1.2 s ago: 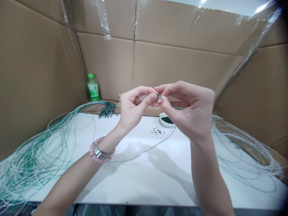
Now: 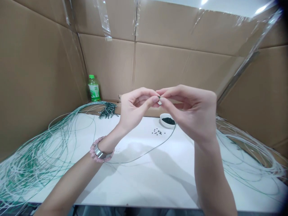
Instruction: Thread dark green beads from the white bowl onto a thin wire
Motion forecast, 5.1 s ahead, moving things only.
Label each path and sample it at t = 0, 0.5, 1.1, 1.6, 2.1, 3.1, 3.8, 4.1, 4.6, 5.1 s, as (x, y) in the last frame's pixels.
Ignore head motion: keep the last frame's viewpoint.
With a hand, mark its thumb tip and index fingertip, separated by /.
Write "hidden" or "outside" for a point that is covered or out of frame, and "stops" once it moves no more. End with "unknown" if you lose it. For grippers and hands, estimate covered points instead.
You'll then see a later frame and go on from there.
thin green and white wire strand: (146, 153) (147, 152) (150, 155) (151, 151) (151, 153) (153, 152) (152, 153) (151, 151) (152, 154) (152, 155)
dark green bead: (159, 97) (159, 122) (159, 147) (160, 143) (161, 144) (165, 143) (165, 143) (163, 140) (164, 144) (164, 146)
left hand: (162, 97)/(160, 99) (157, 95)/(156, 99) (160, 98)/(156, 101) (155, 122)/(154, 123) (152, 134)/(153, 136) (162, 95)/(161, 94) (163, 97)/(164, 98) (161, 95)/(163, 95) (166, 96)/(163, 97) (167, 98)/(165, 99)
right hand: (162, 101)/(160, 103) (155, 99)/(156, 102) (156, 103)/(157, 106) (156, 103)/(159, 105) (153, 103)/(155, 106) (166, 97)/(168, 103) (166, 100)/(164, 103) (165, 97)/(166, 102) (167, 101)/(165, 102) (167, 103)/(167, 106)

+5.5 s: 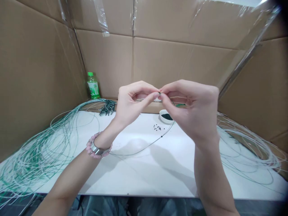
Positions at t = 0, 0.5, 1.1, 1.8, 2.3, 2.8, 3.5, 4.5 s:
thin green and white wire strand: (149, 145) (149, 148) (149, 149) (153, 146) (151, 147) (154, 141) (155, 148) (152, 148)
dark green bead: (162, 137) (153, 145) (152, 147) (155, 144) (153, 145) (160, 135) (162, 143) (160, 143)
dark green bead: (160, 92) (162, 113) (165, 131) (168, 128) (165, 129) (174, 122) (176, 130) (174, 129)
left hand: (162, 95)/(161, 94) (163, 95)/(159, 96) (161, 95)/(157, 98) (154, 129)/(156, 132) (153, 129)/(154, 132) (154, 88)/(154, 91) (158, 85)/(158, 88) (159, 86)/(159, 88)
right hand: (163, 94)/(161, 100) (161, 95)/(157, 99) (159, 101)/(159, 104) (154, 94)/(157, 100) (153, 96)/(156, 101) (167, 86)/(169, 90) (165, 92)/(162, 96) (163, 93)/(161, 97)

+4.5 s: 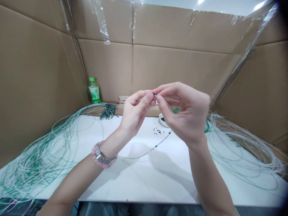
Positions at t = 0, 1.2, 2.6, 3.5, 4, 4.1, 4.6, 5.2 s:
dark green bead: (156, 146) (155, 145) (155, 147) (150, 149) (150, 152) stops
dark green bead: (170, 133) (167, 130) (167, 132) (163, 137) (164, 139) stops

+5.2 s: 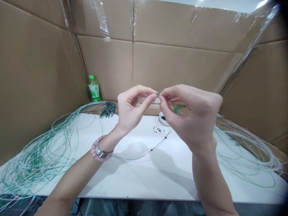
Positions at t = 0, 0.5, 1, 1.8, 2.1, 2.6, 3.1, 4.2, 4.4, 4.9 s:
thin green and white wire strand: (148, 152) (147, 153) (146, 155) (146, 153) (146, 151) (145, 154) (145, 155) (145, 147) (144, 150) (145, 154)
dark green bead: (152, 150) (150, 150) (148, 153) (148, 152) (149, 148) (149, 152) (148, 152) (148, 144) (147, 147) (147, 152)
dark green bead: (166, 137) (164, 136) (162, 140) (163, 138) (164, 137) (164, 141) (163, 141) (160, 130) (160, 133) (161, 139)
left hand: (158, 96)/(159, 96) (157, 94)/(158, 95) (158, 95)/(157, 96) (160, 95)/(158, 96) (161, 93)/(156, 95) (161, 95)/(159, 97) (160, 94)/(159, 97) (157, 94)/(159, 96) (156, 95)/(158, 97) (155, 94)/(153, 100)
right hand: (165, 95)/(162, 104) (162, 96)/(162, 100) (160, 97)/(160, 100) (163, 96)/(161, 101) (164, 99)/(165, 104) (164, 98)/(163, 104) (163, 99)/(162, 104) (158, 95)/(159, 99) (159, 96)/(159, 100) (161, 102)/(162, 104)

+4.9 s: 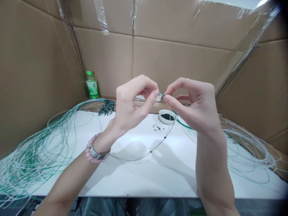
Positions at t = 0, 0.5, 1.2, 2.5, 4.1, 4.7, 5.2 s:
thin green and white wire strand: (148, 154) (151, 152) (160, 148) (152, 151) (194, 133) (217, 136) (195, 146)
dark green bead: (150, 152) (153, 150) (162, 146) (156, 147) (196, 131) (218, 134) (198, 142)
dark green bead: (165, 137) (166, 136) (174, 133) (172, 132) (207, 118) (227, 120) (210, 125)
dark green bead: (163, 97) (172, 109) hidden hidden hidden hidden hidden
left hand: (160, 91)/(157, 97) (162, 94)/(160, 98) (153, 131)/(154, 133) (158, 86)/(161, 88) unknown
right hand: (165, 99)/(166, 101) (159, 97)/(161, 99) (163, 93)/(164, 97) (165, 94)/(163, 91) (216, 67)/(209, 74) (233, 62)/(230, 70) (209, 70)/(209, 74)

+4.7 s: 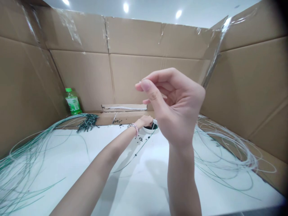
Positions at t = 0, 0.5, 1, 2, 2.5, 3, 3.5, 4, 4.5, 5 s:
thin green and white wire strand: (134, 158) (120, 171) (80, 189) (86, 187) (84, 188) (78, 196) (76, 200) (75, 202) (76, 201) (74, 200)
dark green bead: (136, 155) (124, 164) (86, 182) (92, 181) (88, 182) (83, 190) (78, 196) stops
dark green bead: (149, 137) (138, 143) (105, 154) (110, 154) (106, 155) (105, 160) (103, 166) (105, 166) (104, 167) (101, 169)
dark green bead: hidden (125, 96) (98, 103) (95, 106) (99, 103) (95, 105) (95, 106) (95, 107) (95, 106) (94, 104)
right hand: (144, 81)/(143, 88) (131, 88)/(128, 93) (102, 108)/(90, 106) (105, 110)/(93, 112) (102, 107)/(97, 112) (103, 111)/(94, 113) (103, 109)/(95, 119) (105, 109)/(96, 117) (103, 110)/(96, 117) (108, 107)/(94, 111)

